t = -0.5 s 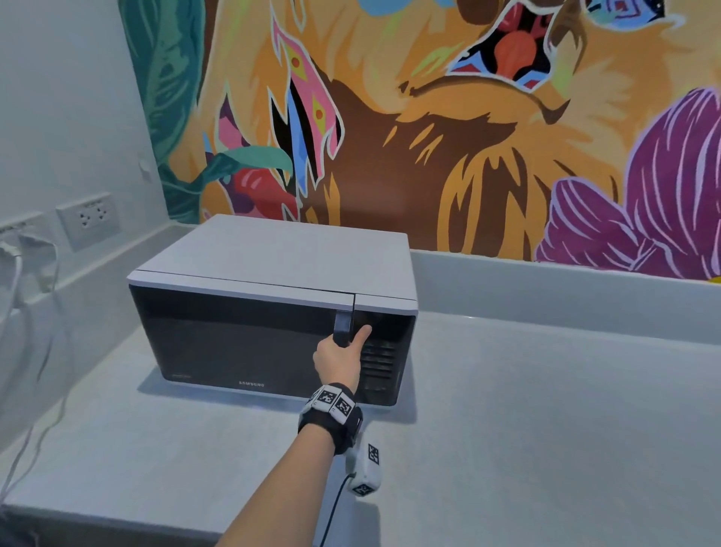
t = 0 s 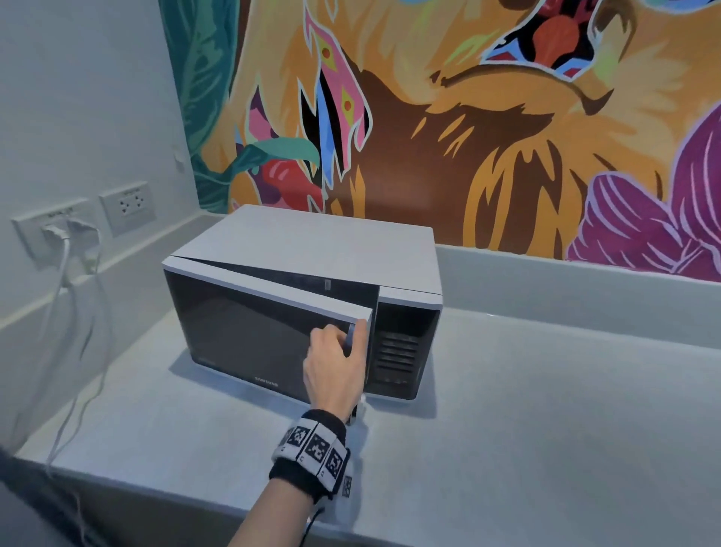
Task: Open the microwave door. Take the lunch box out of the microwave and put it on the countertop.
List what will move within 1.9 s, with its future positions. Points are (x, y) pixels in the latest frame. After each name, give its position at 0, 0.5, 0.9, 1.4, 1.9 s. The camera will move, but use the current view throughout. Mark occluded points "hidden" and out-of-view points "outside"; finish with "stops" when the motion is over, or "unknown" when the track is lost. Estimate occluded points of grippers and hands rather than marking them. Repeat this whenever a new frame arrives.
microwave door: hidden hidden (130, 378) (108, 385) (108, 385)

